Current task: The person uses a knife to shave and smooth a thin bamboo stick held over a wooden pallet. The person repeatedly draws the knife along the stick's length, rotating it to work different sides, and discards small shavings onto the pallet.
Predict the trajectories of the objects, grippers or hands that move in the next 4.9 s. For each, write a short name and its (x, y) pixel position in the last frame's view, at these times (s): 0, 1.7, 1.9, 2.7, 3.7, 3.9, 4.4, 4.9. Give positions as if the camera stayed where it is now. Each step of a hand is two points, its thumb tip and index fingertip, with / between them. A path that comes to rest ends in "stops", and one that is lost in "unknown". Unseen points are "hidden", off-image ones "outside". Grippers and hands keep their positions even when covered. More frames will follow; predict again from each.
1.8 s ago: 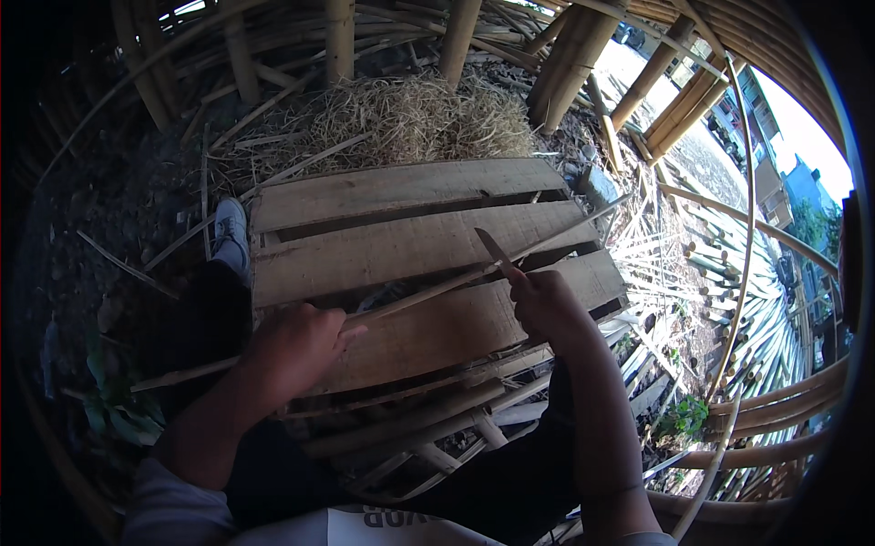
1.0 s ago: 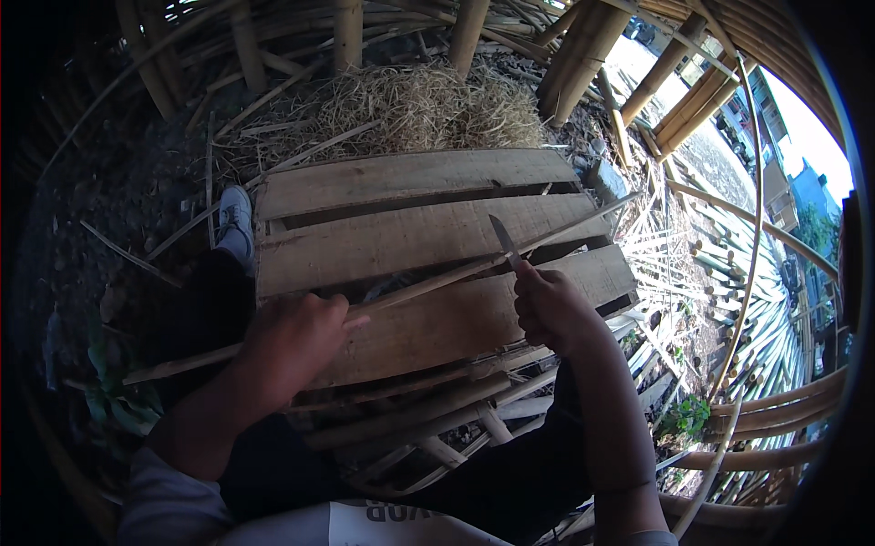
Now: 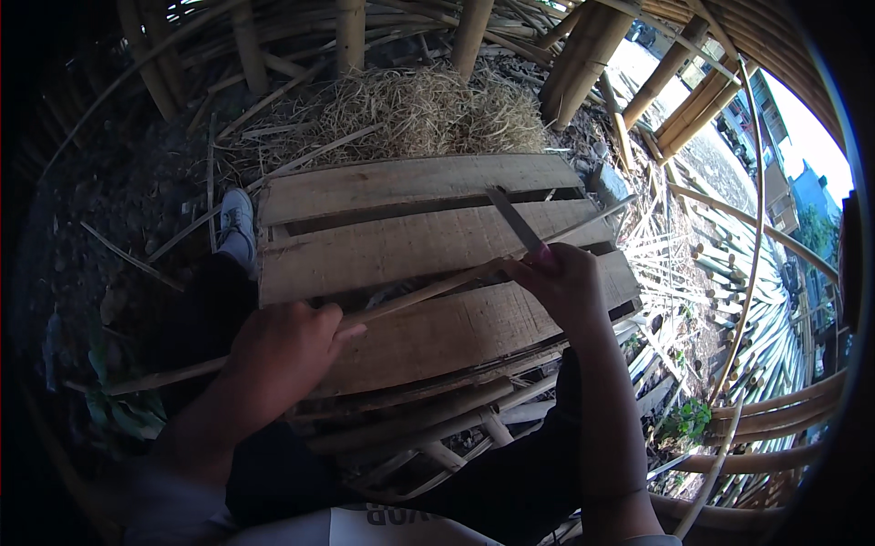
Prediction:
thin bamboo stick: (394, 304) (409, 310) (409, 312) (409, 305) (348, 191) (343, 185) (391, 238) (414, 307)
knife with pink handle: (533, 244) (517, 234) (518, 237) (484, 239) (478, 249) (414, 277) (657, 235) (522, 249)
left hand: (355, 334)/(319, 336) (374, 338)/(341, 343) (375, 339)/(344, 346) (377, 333)/(347, 342) (309, 248)/(286, 274) (296, 242)/(275, 270) (343, 284)/(316, 303) (387, 332)/(356, 337)
right hand: (518, 259)/(534, 272) (515, 249)/(527, 254) (518, 252)/(528, 258) (475, 264)/(485, 287) (520, 292)/(491, 242) (464, 304)/(426, 273) (652, 241)/(649, 241) (537, 245)/(538, 279)

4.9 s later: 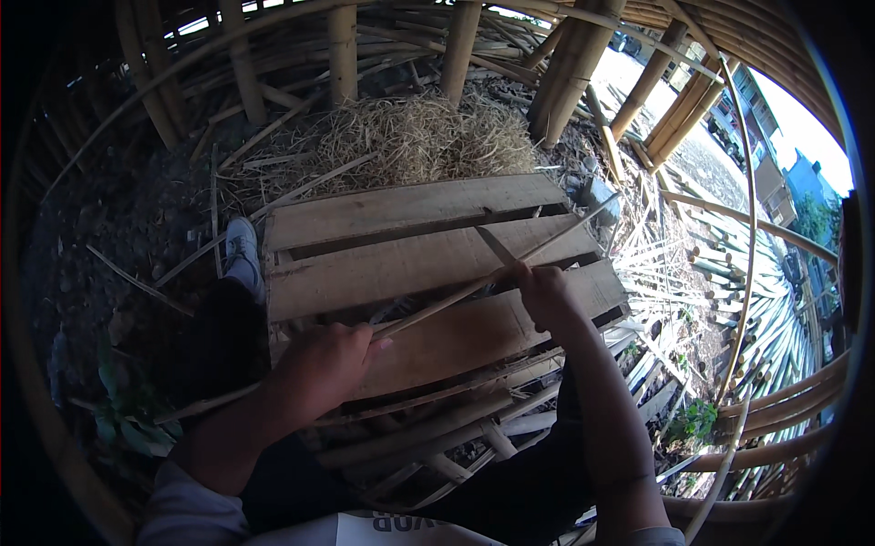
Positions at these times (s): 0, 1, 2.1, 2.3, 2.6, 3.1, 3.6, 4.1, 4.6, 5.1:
thin bamboo stick: (410, 321) (414, 319) (416, 318) (410, 322) (406, 327) (412, 325) (413, 323) (416, 321) (407, 303) (446, 263)
knife with pink handle: (511, 265) (528, 263) (502, 265) (486, 272) (501, 274) (474, 291) (453, 301) (445, 297) (480, 246) (521, 222)
left hand: (386, 344)/(358, 351) (391, 341)/(361, 350) (393, 341)/(364, 356) (389, 338)/(362, 359) (382, 339)/(353, 369) (392, 335)/(359, 371) (395, 333)/(366, 364) (395, 335)/(366, 354) (386, 321)/(356, 320) (229, 248)/(222, 267)
right hand: (525, 260)/(529, 292) (528, 270)/(530, 296) (494, 274)/(500, 302) (491, 275)/(495, 300) (499, 281)/(505, 308) (492, 285)/(500, 313) (471, 295)/(479, 321) (458, 292)/(468, 320) (465, 255)/(466, 284) (504, 232)/(505, 256)

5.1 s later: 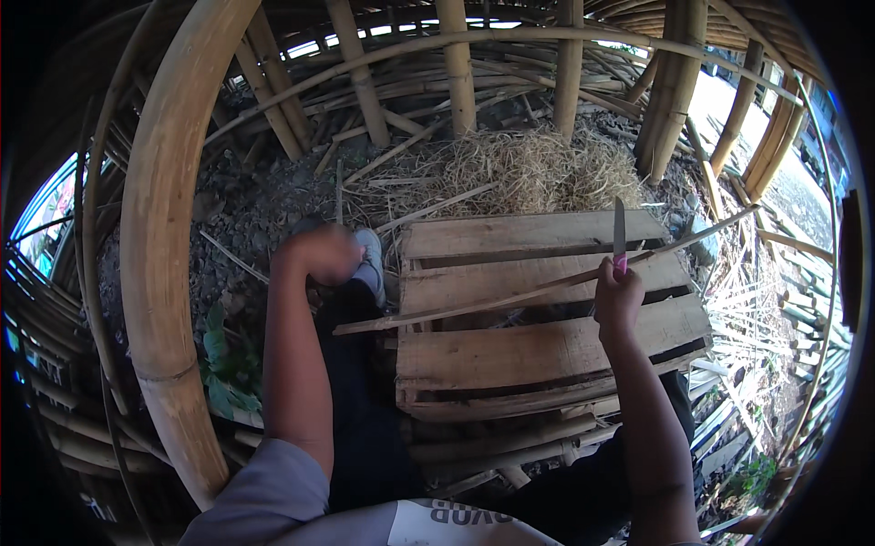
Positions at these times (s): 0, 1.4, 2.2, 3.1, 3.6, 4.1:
thin bamboo stick: (554, 285) (596, 293) (547, 317) (534, 319) stops
knife with pink handle: (619, 253) (683, 249) (634, 253) (627, 266) (627, 265) (607, 280)
left hand: (363, 252)/(352, 268) (482, 359)/(479, 319) (478, 369)/(467, 363) (483, 345)/(463, 358) stops
right hand: (605, 260)/(604, 283) (668, 251)/(667, 265) (635, 255)/(633, 274) (622, 263)/(628, 291) (623, 265)/(627, 298) (605, 269)/(612, 299)

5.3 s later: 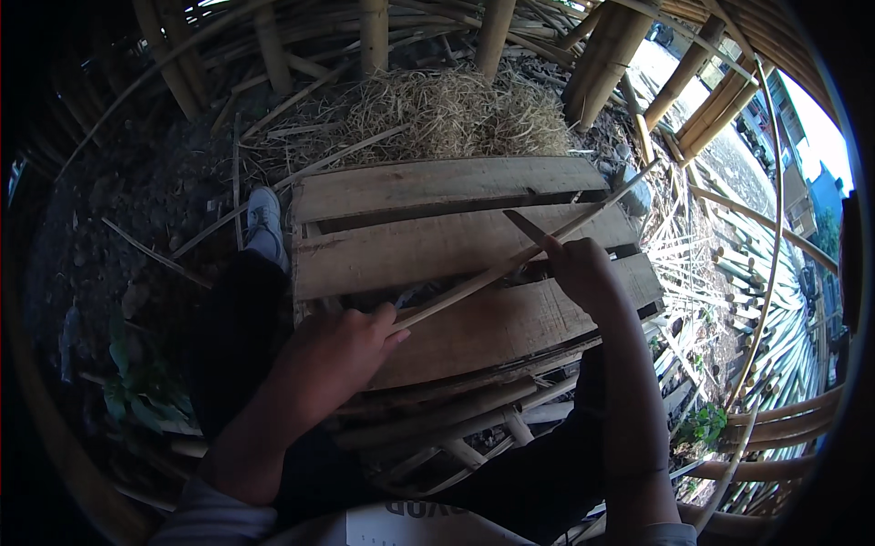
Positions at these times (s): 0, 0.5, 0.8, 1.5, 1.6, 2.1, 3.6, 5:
thin bamboo stick: (462, 291) (463, 290) (464, 287) (470, 282) (473, 280) (468, 283) (496, 316) (495, 301)
knife with pink handle: (545, 243) (560, 238) (535, 246) (562, 238) (550, 245) (545, 246) (566, 248) (553, 234)
left hand: (401, 339)/(375, 335) (396, 339)/(370, 329) (395, 332)/(370, 324) (399, 326)/(372, 321) (399, 327)/(372, 322) (408, 324)/(381, 325) (420, 371)/(405, 384) (445, 332)/(444, 375)
right hand: (538, 245)/(553, 274) (556, 236)/(563, 271) (547, 238)/(554, 279) (563, 234)/(563, 265) (553, 239)/(551, 274) (544, 247)/(546, 283) (567, 247)/(566, 286) (557, 234)/(565, 258)

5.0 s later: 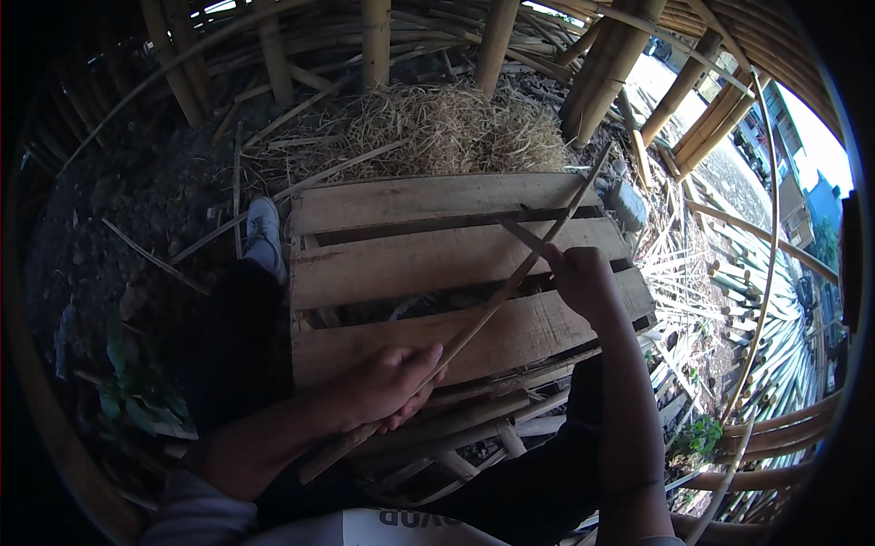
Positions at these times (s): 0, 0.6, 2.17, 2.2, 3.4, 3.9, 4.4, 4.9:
thin bamboo stick: (485, 314) (479, 317) (471, 311) (469, 316) (467, 314) (467, 312) (470, 313) (463, 314)
knife with pink handle: (544, 250) (542, 251) (556, 232) (555, 235) (530, 251) (508, 265) (516, 258) (518, 249)
left hand: (436, 344)/(435, 386) (429, 349)/(413, 397) (416, 345)/(420, 391) (417, 346)/(420, 392) (417, 343)/(423, 387) (417, 343)/(423, 386) (418, 345)/(420, 387) (415, 349)/(400, 398)
right hand: (549, 249)/(556, 273) (532, 252)/(543, 282) (556, 235)/(565, 275) (554, 236)/(563, 277) (530, 244)/(549, 283) (518, 258)/(530, 286) (516, 258)/(530, 286) (513, 255)/(522, 281)

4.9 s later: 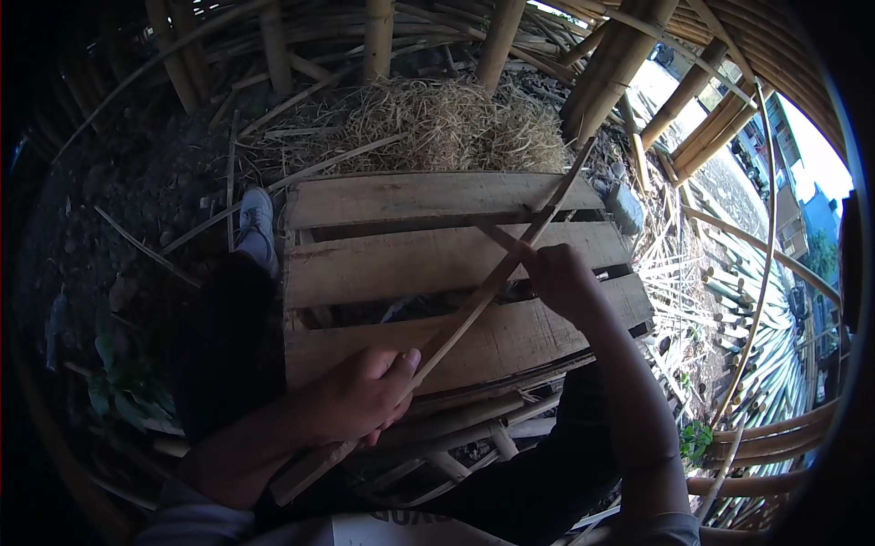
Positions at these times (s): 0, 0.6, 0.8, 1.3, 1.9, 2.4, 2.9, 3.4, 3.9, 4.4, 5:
knife with pink handle: (520, 250) (491, 279) (495, 273) (491, 282) (464, 307) (486, 279) (525, 245) (530, 256) (552, 250) (553, 255) (523, 273)
left hand: (414, 352)/(398, 402) (421, 358)/(407, 401) (421, 358)/(406, 402) (423, 356)/(406, 404) (427, 350)/(416, 395) (420, 344)/(426, 382) (416, 346)/(415, 378) (411, 352)/(413, 390) (418, 350)/(417, 392) (416, 347)/(417, 384) (419, 345)/(417, 382)
right hand: (515, 257)/(522, 282) (503, 275)/(515, 299) (503, 281)/(512, 301) (503, 283)/(512, 308) (483, 298)/(497, 324) (496, 277)/(504, 313) (528, 243)/(536, 291) (532, 253)/(541, 301) (544, 253)/(557, 291) (551, 261)/(552, 290) (535, 263)/(543, 306)

